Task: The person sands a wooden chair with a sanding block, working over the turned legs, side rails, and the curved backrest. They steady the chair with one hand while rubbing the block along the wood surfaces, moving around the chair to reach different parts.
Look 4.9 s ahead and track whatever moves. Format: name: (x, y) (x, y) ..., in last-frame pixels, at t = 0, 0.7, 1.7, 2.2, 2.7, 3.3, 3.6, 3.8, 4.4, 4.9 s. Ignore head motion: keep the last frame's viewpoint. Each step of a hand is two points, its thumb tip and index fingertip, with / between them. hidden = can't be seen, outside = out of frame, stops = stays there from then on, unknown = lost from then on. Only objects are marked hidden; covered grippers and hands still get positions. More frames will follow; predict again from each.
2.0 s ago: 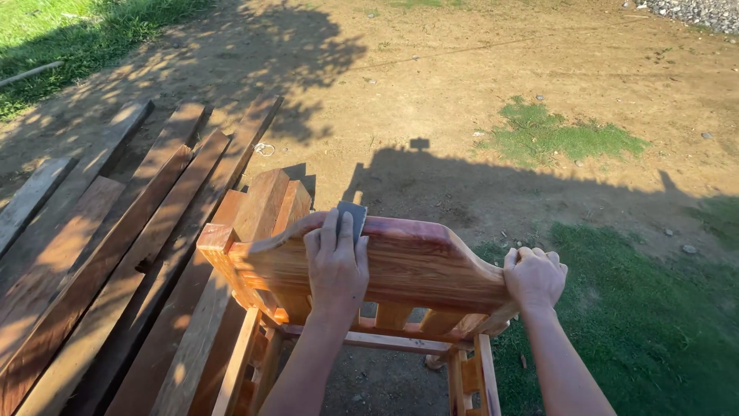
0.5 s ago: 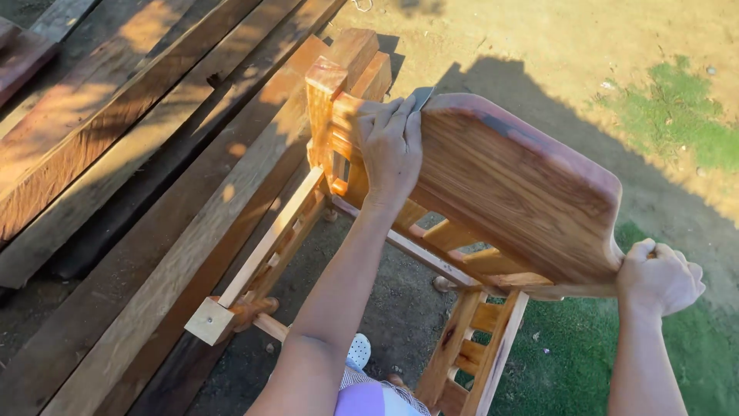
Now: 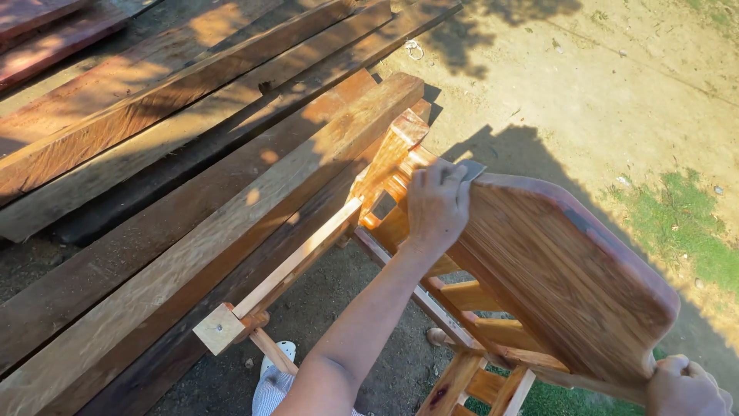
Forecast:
dark gray sanding block: (469, 172) (434, 162) (427, 159) (435, 173) (438, 178) (431, 173) (531, 225) (524, 218) (533, 221) (603, 286)
left hand: (468, 184)/(465, 168) (436, 180)/(431, 161) (433, 175)/(427, 159) (442, 194)/(432, 162) (446, 195)/(434, 164) (441, 190)/(426, 159) (520, 236)/(537, 217) (519, 230)/(538, 209) (539, 240)/(551, 212) (576, 285)/(610, 273)
right hand: (676, 364)/(666, 364) (686, 371)/(668, 371) (674, 361)/(668, 366) (682, 361)/(676, 364) (681, 358)/(675, 358) (681, 357)/(670, 359) (679, 353)/(672, 358) (679, 354)/(668, 366) (680, 344)/(670, 355) (682, 348)/(672, 356)

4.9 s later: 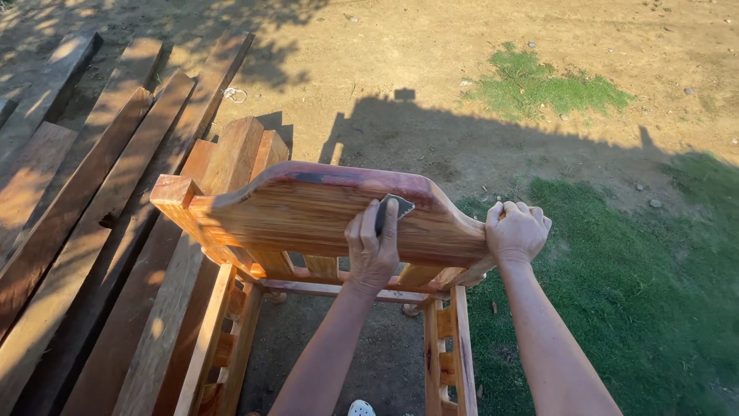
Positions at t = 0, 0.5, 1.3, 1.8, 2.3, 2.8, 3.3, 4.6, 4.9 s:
dark gray sanding block: (394, 210) (388, 221) (396, 252) (435, 260) (422, 201) (459, 221) (460, 220) (416, 229) (420, 231)
left hand: (383, 222)/(383, 200) (375, 231)/(380, 211) (389, 268)/(371, 227) (419, 310)/(417, 246) (330, 163)/(319, 181) (325, 160)/(318, 179) (325, 156)/(318, 181) (328, 159)/(321, 174) (327, 163)/(318, 179)
right hand: (501, 203)/(504, 212) (499, 204)/(502, 213) (401, 289)/(419, 256) (429, 284)/(441, 256) (426, 243)/(434, 204) (456, 252)/(467, 222) (455, 253)/(467, 220) (375, 245)/(416, 226) (380, 239)/(427, 230)

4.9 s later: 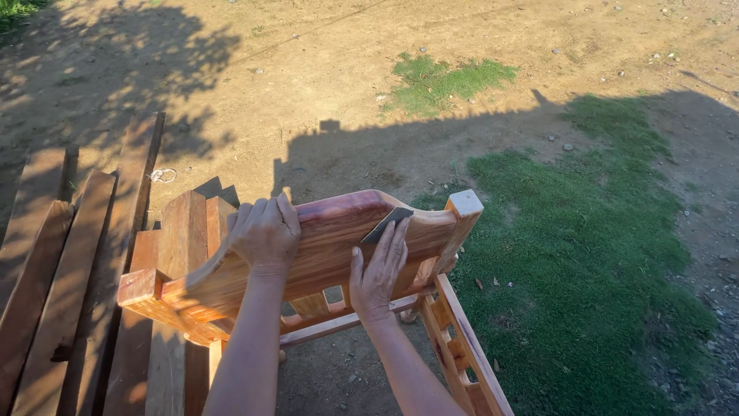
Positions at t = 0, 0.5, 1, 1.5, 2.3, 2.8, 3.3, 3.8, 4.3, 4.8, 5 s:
dark gray sanding block: (388, 225) (422, 225) (446, 230) (432, 234) (462, 232) (419, 240) (451, 244) (447, 241) (391, 260) (438, 250) (382, 261)
left hand: (281, 194)/(279, 213) (296, 192)/(290, 211) (294, 192)/(289, 210) (289, 189)/(285, 211) (290, 189)/(288, 213) (295, 191)/(297, 208) (298, 191)/(298, 211) (300, 190)/(299, 210) stops
right hand: (356, 247)/(394, 222) (389, 240)/(426, 221) (428, 235)/(454, 232) (420, 242)/(444, 235) (460, 231)/(480, 230) (408, 244)/(433, 239) (440, 241)/(460, 243) (433, 240)/(457, 238) (384, 264)/(409, 255) (429, 245)/(449, 251) (376, 262)/(401, 258)

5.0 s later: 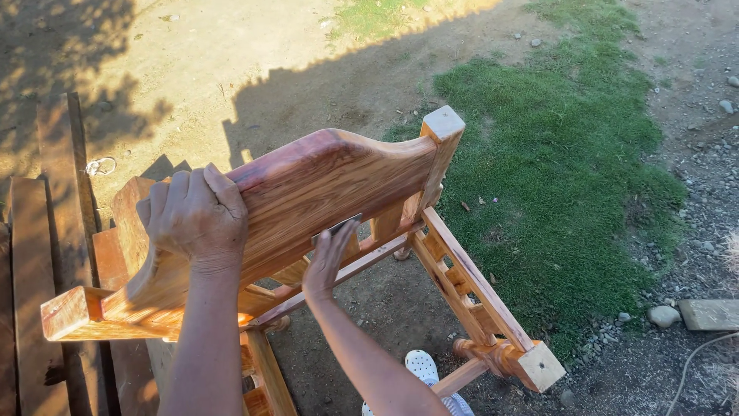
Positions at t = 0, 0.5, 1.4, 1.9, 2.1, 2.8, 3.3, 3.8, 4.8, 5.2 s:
dark gray sanding block: (337, 228) (348, 220) (382, 180) (346, 193) (344, 190) (343, 190) (203, 243) (266, 203) (191, 257) (196, 256)
left hand: (204, 171)/(212, 196) (209, 170)/(212, 194) (206, 170)/(207, 194) (287, 237)/(278, 226) (360, 251)/(355, 233) (345, 193)/(334, 198) (220, 234)/(203, 249) (281, 207)/(258, 210) (232, 242)/(178, 262) (220, 262)/(174, 270)
right hand: (329, 231)/(357, 219) (344, 222)/(370, 208) (364, 187)/(399, 170) (348, 213)/(364, 178) (360, 215)/(365, 176) (382, 129)/(374, 117) (354, 137)/(370, 152) (360, 131)/(368, 149) stops

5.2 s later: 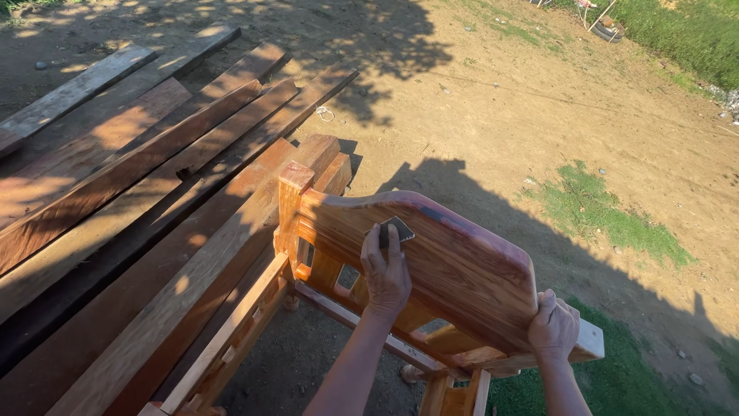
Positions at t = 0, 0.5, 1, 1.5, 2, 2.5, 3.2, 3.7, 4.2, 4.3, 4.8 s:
dark gray sanding block: (395, 231) (373, 230) (348, 228) (351, 224) (342, 225) (318, 223) (321, 235) (305, 231) (302, 233) (305, 234) (331, 240)
left hand: (395, 248)/(382, 224) (372, 248)/(366, 224) (358, 246)/(346, 220) (363, 246)/(342, 219) (356, 246)/(337, 218) (334, 241)/(308, 216) (334, 252)/(306, 229) (327, 250)/(298, 229) (323, 252)/(297, 232) (325, 252)/(299, 233) (351, 255)/(324, 237)
right hand: (551, 292)/(535, 301) (551, 291)/(534, 300) (553, 295)/(536, 302) (556, 297)/(540, 304) (558, 296)/(539, 304) (556, 299)/(538, 303) (557, 300)/(539, 307) (556, 302)/(539, 311) (557, 304)/(540, 317) (559, 305)/(540, 318) (553, 298)/(533, 307)

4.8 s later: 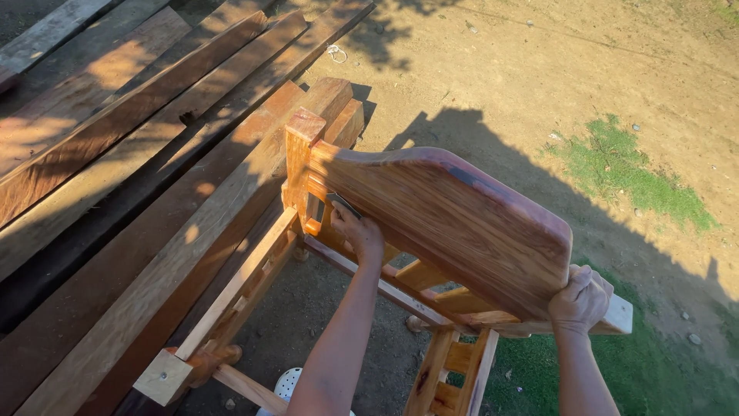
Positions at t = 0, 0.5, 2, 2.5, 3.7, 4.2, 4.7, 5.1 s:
dark gray sanding block: (343, 206) (470, 272) (523, 299) (490, 287) (499, 292) (553, 319) (438, 256) (440, 257)
left hand: (365, 221)/(336, 203) (493, 282)/(452, 265) (512, 296)/(515, 294) (483, 285)/(483, 282) (496, 287)/(493, 287) (536, 317)/(537, 320) (435, 256)/(431, 249) (429, 254)/(427, 246)
right hand: (586, 266)/(560, 274) (586, 248)/(560, 259) (611, 259)/(603, 270) (605, 258)/(601, 274) (607, 258)/(603, 281) (614, 264)/(608, 282) (613, 268)/(605, 287) (612, 268)/(601, 289)

